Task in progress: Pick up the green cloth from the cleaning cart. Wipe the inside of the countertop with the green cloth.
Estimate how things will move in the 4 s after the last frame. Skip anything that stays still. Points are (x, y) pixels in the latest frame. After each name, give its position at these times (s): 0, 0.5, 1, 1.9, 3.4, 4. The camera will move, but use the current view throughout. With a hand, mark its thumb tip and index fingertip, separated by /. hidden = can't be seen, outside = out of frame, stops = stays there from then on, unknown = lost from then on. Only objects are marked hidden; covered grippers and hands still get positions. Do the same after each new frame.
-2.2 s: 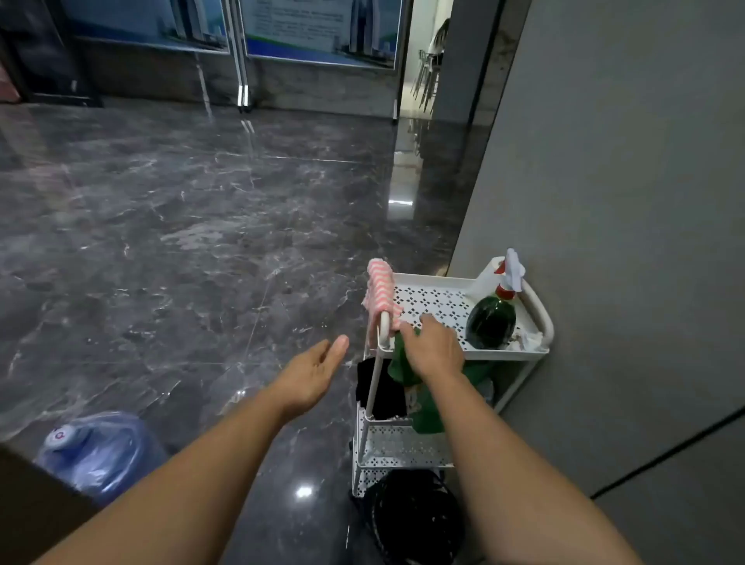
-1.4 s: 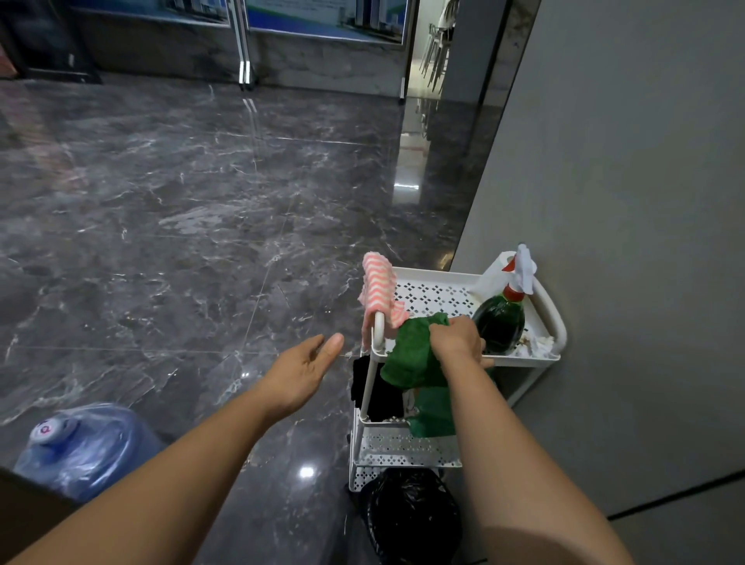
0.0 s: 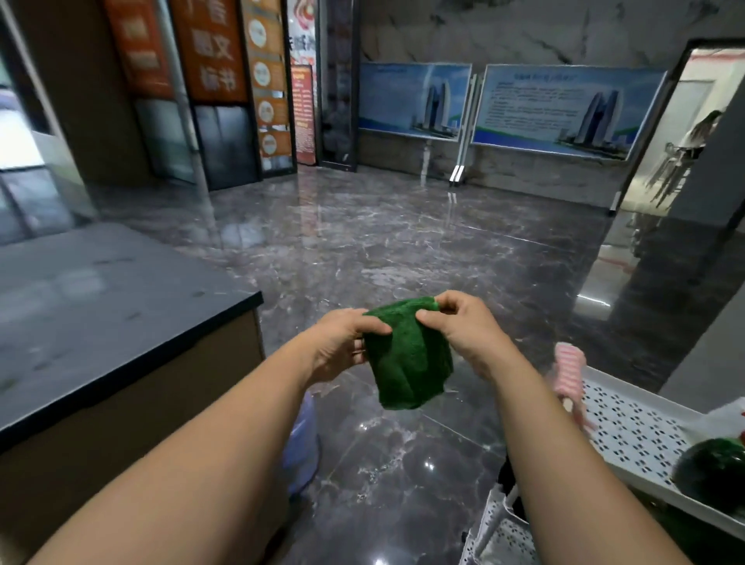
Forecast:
green cleaning cloth: (409, 353) (93, 443) outside outside outside outside
left hand: (388, 335)/(394, 324) (47, 405)/(38, 410) outside outside outside outside
right hand: (415, 317)/(423, 313) (113, 386)/(142, 373) outside outside outside outside

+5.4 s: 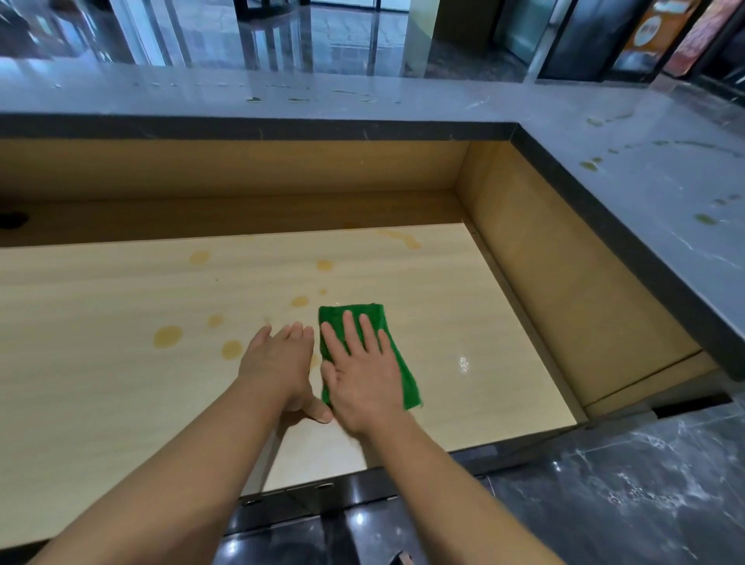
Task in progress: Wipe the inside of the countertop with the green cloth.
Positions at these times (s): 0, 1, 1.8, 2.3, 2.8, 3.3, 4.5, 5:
green cleaning cloth: (364, 353) (337, 292) (410, 262) (435, 235) (345, 241) (447, 223) (400, 224) (260, 228)
left hand: (331, 413)/(309, 322) (312, 328)/(282, 269) (292, 272)/(292, 239) (304, 264)/(293, 238) (306, 267)/(291, 240) (306, 266)/(291, 236) (302, 257)/(288, 228) (169, 295)/(129, 239)
right hand: (326, 357)/(326, 317) (304, 295)/(301, 265) (380, 245)/(396, 222) (414, 230)/(412, 215) (317, 243)/(313, 222) (420, 218)/(426, 196) (382, 217)/(394, 199) (233, 223)/(240, 198)

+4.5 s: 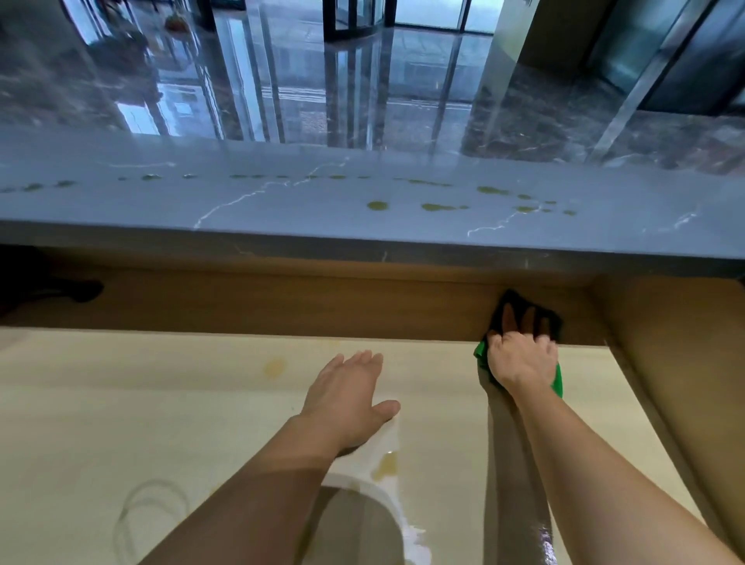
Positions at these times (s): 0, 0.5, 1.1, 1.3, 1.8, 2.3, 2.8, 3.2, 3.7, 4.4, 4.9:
green cleaning cloth: (521, 340) (345, 326) (401, 327) (467, 344) (260, 373) (472, 389) (327, 413) (300, 428) (453, 472) (447, 523) outside
left hand: (400, 394)/(383, 342) (233, 431)/(198, 340) (230, 437)/(201, 349) (230, 436)/(201, 349) (227, 445)/(204, 349) (228, 444)/(203, 366) (226, 443)/(203, 361) (211, 431)/(202, 359) outside/(187, 458) outside outside/(192, 548)
right hand: (498, 329)/(514, 303) (315, 319)/(325, 284) (373, 324)/(376, 292) (439, 332)/(452, 305) (217, 376)/(226, 336) (440, 377)/(451, 344) (293, 394)/(319, 353) (263, 432)/(269, 385) (413, 447)/(441, 407) (407, 512)/(416, 453) (318, 549)/(346, 484)

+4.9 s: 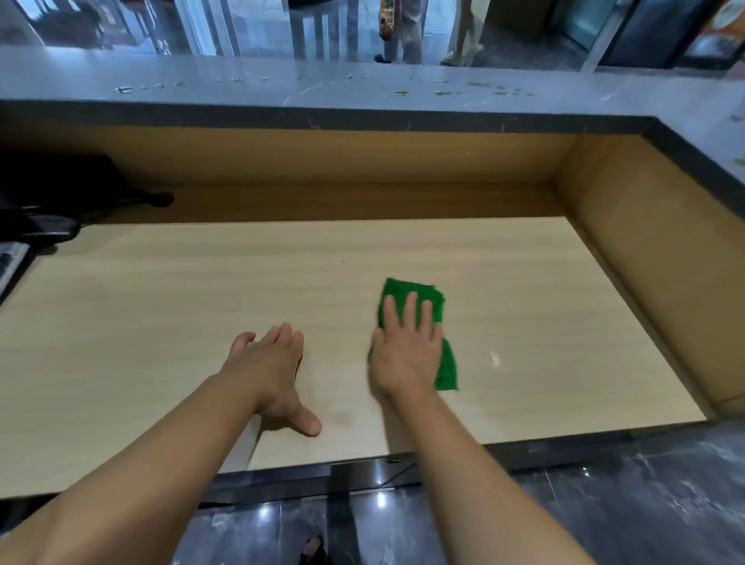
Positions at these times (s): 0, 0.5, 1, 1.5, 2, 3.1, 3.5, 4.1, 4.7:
green cleaning cloth: (417, 332) (456, 350) (427, 374) (482, 367) (474, 373) (383, 327) (194, 342) (381, 292) (217, 268)
left hand: (322, 434)/(298, 334) (319, 440)/(295, 331) (322, 441)/(296, 344) (325, 442)/(296, 340) (281, 388)/(248, 322) (133, 356)/(128, 368) (133, 355)/(131, 366) (163, 328)/(149, 312) (152, 310)/(146, 281)
right hand: (383, 323)/(394, 289) (430, 358)/(425, 320) (394, 363)/(409, 324) (458, 382)/(448, 338) (443, 359)/(466, 328) (353, 317)/(368, 286) (160, 361)/(151, 324) (354, 287)/(368, 259) (193, 279)/(183, 254)

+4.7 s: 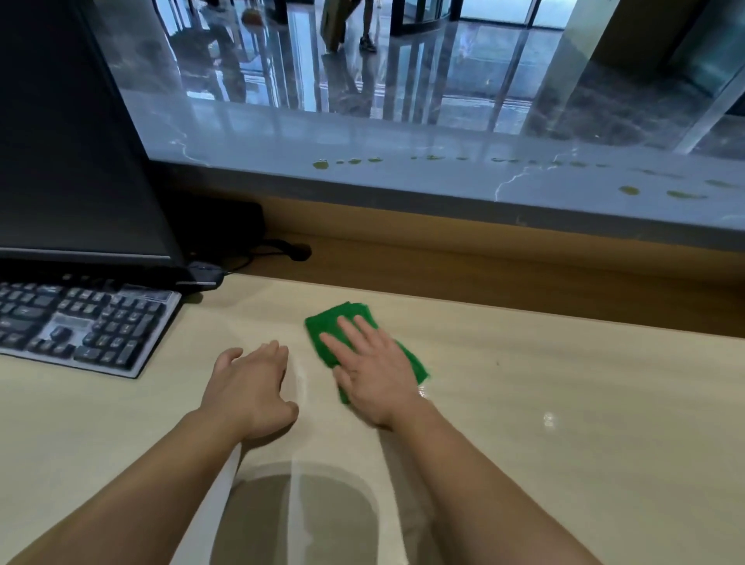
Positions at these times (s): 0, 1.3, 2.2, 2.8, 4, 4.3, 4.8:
green cleaning cloth: (360, 351) (399, 304) (299, 433) (326, 485) (560, 455) (396, 416) (575, 441)
left hand: (296, 397)/(288, 356) (300, 394)/(287, 353) (221, 448)/(221, 387) (192, 527)/(203, 444) (368, 487)/(360, 420) (348, 468)/(334, 404) (438, 414)/(418, 356)
right hand: (336, 363)/(325, 328) (380, 312)/(366, 284) (279, 458)/(252, 418) (281, 493)/(283, 433) (519, 434)/(546, 399) (366, 444)/(364, 381) (573, 465)/(534, 423)

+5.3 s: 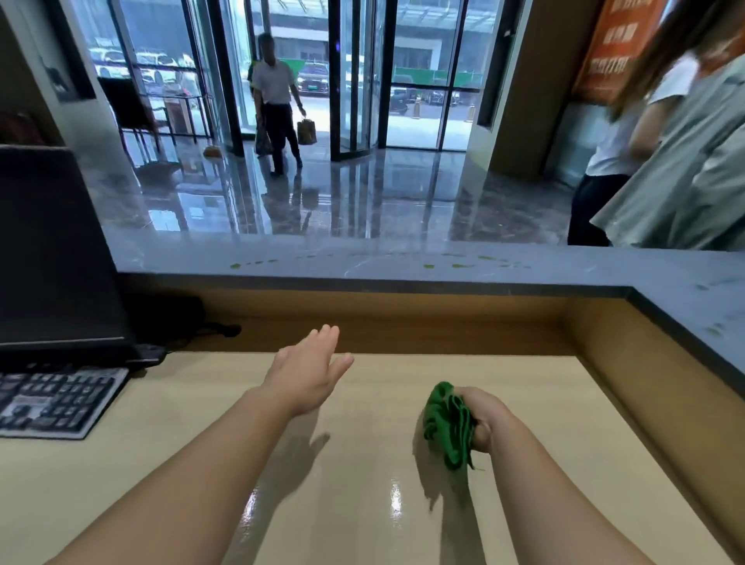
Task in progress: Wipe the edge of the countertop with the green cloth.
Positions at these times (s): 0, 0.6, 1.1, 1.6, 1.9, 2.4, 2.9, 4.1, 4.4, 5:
green cleaning cloth: (448, 426) (431, 318) (401, 247) (290, 270) (179, 267) (303, 256) (290, 254) (317, 243) (223, 240) (305, 242)
left hand: (350, 351)/(336, 321) (304, 308)/(287, 286) (237, 288)/(222, 270) (181, 291)/(165, 269) (153, 296)/(139, 264) (192, 277)/(188, 251) (183, 277)/(195, 251) (177, 280)/(198, 250) (172, 284)/(196, 248) (179, 288)/(193, 251)
right hand: (439, 404)/(436, 416) (435, 300)/(426, 296) (407, 258)/(403, 241) (265, 269)/(267, 263) (155, 277)/(149, 265) (316, 259)/(297, 247) (286, 253)/(275, 249) (312, 241)/(299, 230) (215, 239)/(202, 237) (304, 242)/(286, 230)

